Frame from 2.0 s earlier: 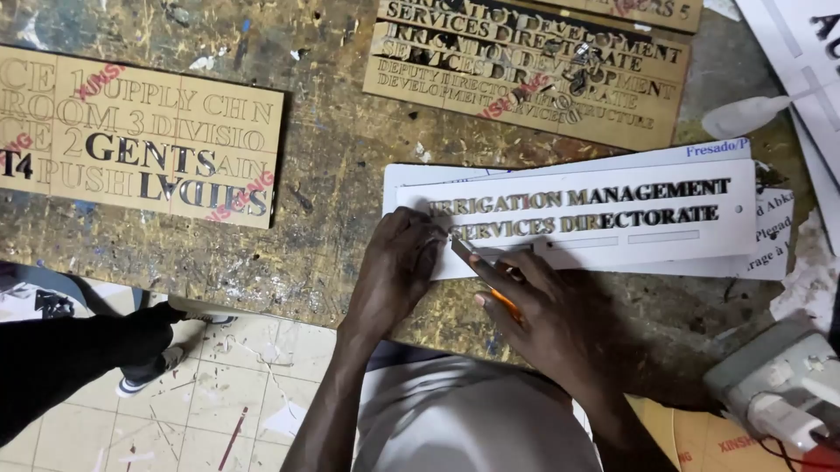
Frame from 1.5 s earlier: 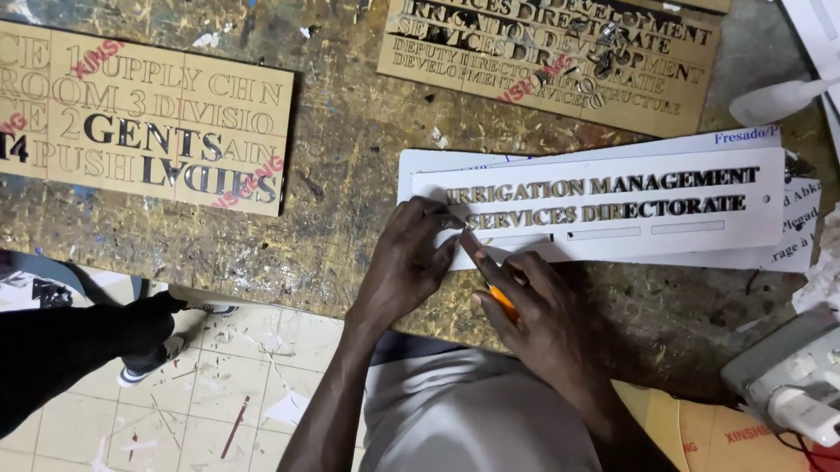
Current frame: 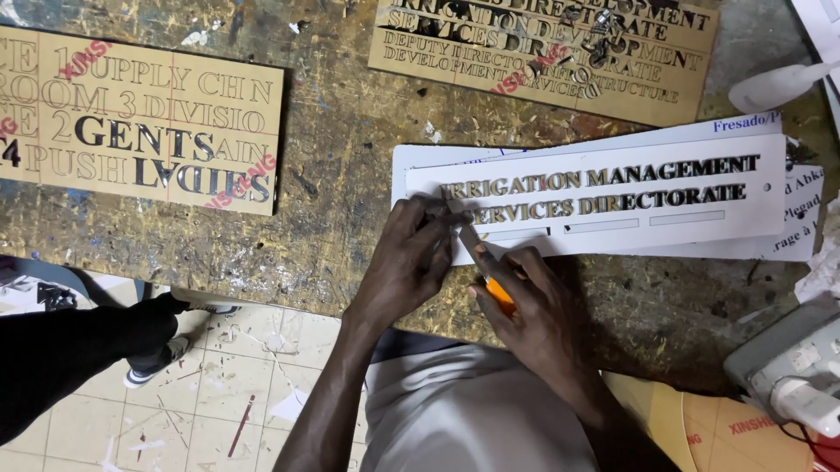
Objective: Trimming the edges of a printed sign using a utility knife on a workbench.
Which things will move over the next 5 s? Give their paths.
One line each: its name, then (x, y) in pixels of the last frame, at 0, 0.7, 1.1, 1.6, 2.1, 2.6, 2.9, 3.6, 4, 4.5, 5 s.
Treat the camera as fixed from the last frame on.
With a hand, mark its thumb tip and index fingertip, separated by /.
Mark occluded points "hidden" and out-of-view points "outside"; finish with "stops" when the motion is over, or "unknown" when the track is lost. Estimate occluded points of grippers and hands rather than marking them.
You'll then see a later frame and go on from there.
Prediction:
orange utility knife: (497, 286) (517, 270) (533, 269) (542, 271) (551, 272) (553, 268) (557, 268) (502, 274) (495, 277) stops
left hand: (449, 241)/(468, 224) (449, 245)/(475, 215) (467, 232)/(474, 213) (465, 228)/(463, 221) (467, 235)/(471, 222) (451, 219)/(464, 216) (450, 200)/(464, 199) (431, 183)/(440, 187) (449, 222)/(455, 219) (447, 225)/(466, 213) (443, 224)/(475, 215)
right hand: (479, 292)/(477, 258) (499, 276)/(495, 245) (517, 275)/(505, 248) (524, 282)/(513, 252) (533, 280)/(522, 253) (531, 281)/(519, 250) (530, 278)/(516, 246) (478, 286)/(477, 251) (471, 284)/(474, 253) (471, 280)/(474, 249) (471, 277)/(479, 251)

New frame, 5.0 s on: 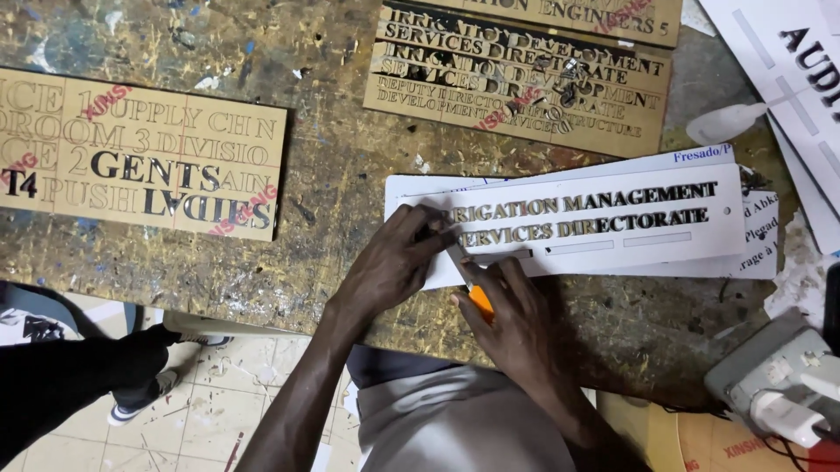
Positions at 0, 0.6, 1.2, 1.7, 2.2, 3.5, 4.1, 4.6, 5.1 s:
orange utility knife: (479, 294) (497, 300) (481, 296) (476, 299) (476, 300) (513, 292) (518, 290) (503, 289) (484, 270)
left hand: (433, 246)/(462, 238) (428, 240)/(450, 217) (435, 246)/(446, 231) (438, 243)/(449, 231) (441, 242)/(448, 235) (456, 242)/(457, 234) (389, 187)/(403, 198) (385, 178)/(389, 182) (417, 225)/(422, 221)
right hand: (460, 297)/(466, 271) (474, 304)/(479, 267) (459, 298)/(462, 271) (452, 298)/(461, 273) (452, 296)/(461, 268) (489, 290)/(505, 250) (494, 290)/(507, 249) (484, 297)/(477, 267) (465, 274)/(456, 254)

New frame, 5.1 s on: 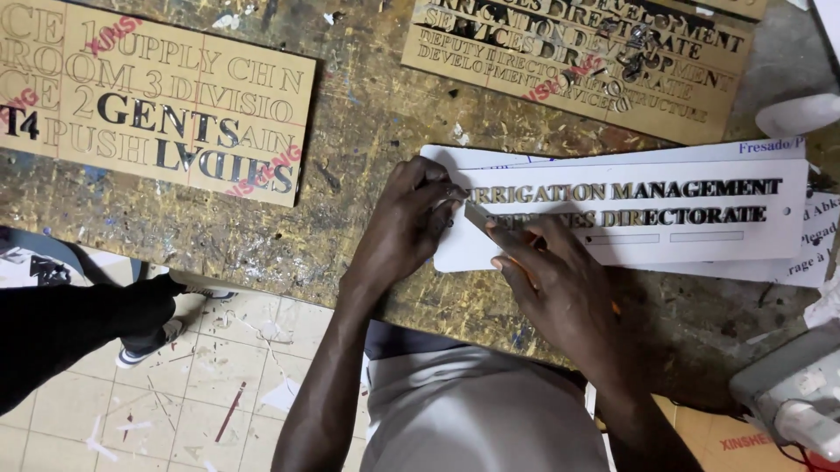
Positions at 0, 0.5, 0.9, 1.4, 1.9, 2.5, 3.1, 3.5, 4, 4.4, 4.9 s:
orange utility knife: (522, 258) (512, 268) (512, 269) (508, 270) stops
left hand: (454, 204)/(460, 200) (457, 221)/(464, 199) (462, 222)/(466, 199) (460, 223)/(463, 202) (459, 224)/(464, 204) (460, 222)/(464, 203) (460, 222)/(464, 203) (460, 221)/(464, 202) (461, 222)/(466, 201) (461, 222)/(468, 205) (446, 214)/(464, 203)
right hand: (501, 261)/(493, 238) (493, 265)/(488, 240) (495, 263)/(486, 233) (491, 266)/(484, 239) stops

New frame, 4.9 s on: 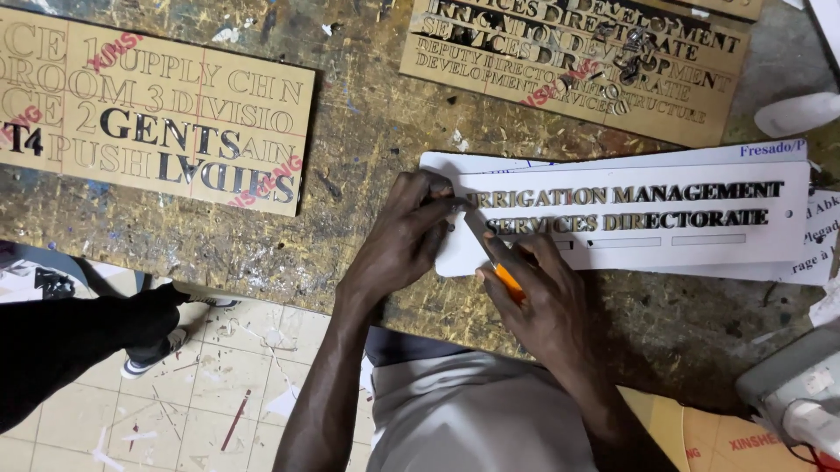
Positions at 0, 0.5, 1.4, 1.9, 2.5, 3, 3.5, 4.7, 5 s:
orange utility knife: (507, 277) (517, 274) (528, 271) (530, 271) (518, 277) stops
left hand: (447, 221)/(464, 209) (452, 211)/(464, 196) (456, 164)/(455, 172) (423, 151)/(432, 130) (459, 195)/(472, 185) (462, 200)/(473, 191) (467, 226)/(479, 202) stops
right hand: (489, 273)/(489, 241) (490, 277)/(498, 236) (501, 284)/(506, 243) (505, 277)/(511, 229) (499, 278)/(494, 244) stops

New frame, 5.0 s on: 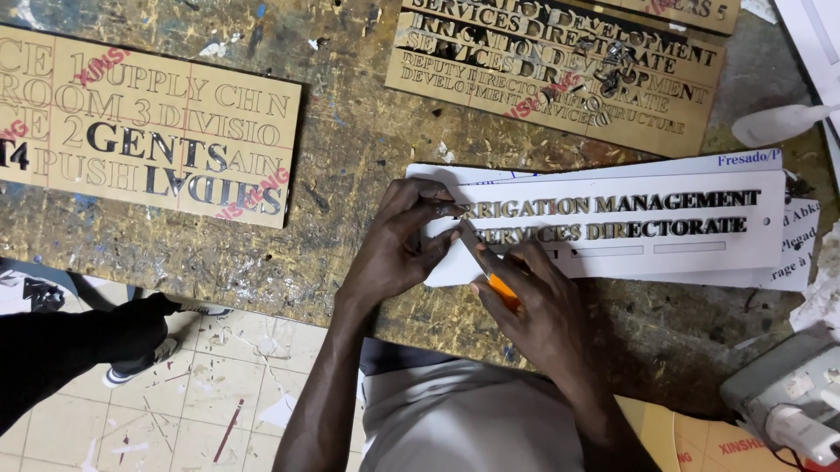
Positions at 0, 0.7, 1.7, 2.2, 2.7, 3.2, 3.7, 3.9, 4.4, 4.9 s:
orange utility knife: (501, 287) (502, 288) (510, 282) (519, 282) (523, 282) (516, 280) (500, 290) (491, 289) (486, 294) (484, 294)
left hand: (453, 235)/(461, 211) (454, 236)/(461, 216) (440, 230)/(456, 223) (461, 218)/(468, 206) (470, 205)/(473, 205) (415, 173)/(426, 172) (432, 182)/(438, 175) (451, 211)/(458, 198) (453, 229)/(457, 217) (454, 228)/(458, 216)
right hand: (484, 289)/(481, 256) (481, 285)/(480, 253) (490, 286)/(499, 250) (491, 283)/(502, 237) (499, 276)/(509, 231) (489, 279)/(498, 232) (468, 286)/(475, 243) (461, 283)/(468, 241) (458, 284)/(468, 244) (454, 285)/(467, 245)

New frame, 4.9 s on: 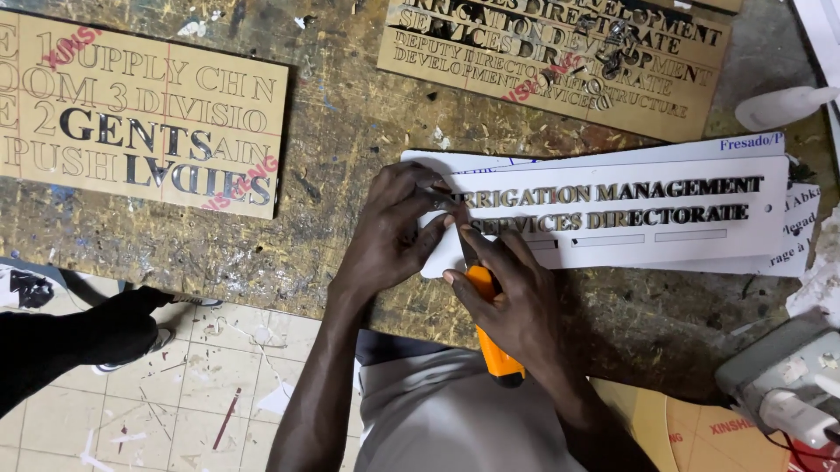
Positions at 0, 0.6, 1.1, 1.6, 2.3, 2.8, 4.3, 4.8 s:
orange utility knife: (482, 286) (483, 287) (482, 292) (481, 292) (483, 292) (485, 293) (494, 308) (509, 311)
left hand: (451, 218)/(455, 206) (451, 218)/(454, 208) (450, 219)/(457, 209) (451, 218)/(459, 212) (442, 223)/(465, 217) (444, 220)/(466, 218) (458, 223)/(474, 216) (451, 211)/(481, 222)
right hand: (451, 277)/(464, 236) (454, 276)/(467, 234) (452, 276)/(466, 236) (452, 273)/(465, 237) (455, 269)/(464, 237) (458, 269)/(470, 234) (464, 296)/(474, 251) (483, 303)/(483, 262)

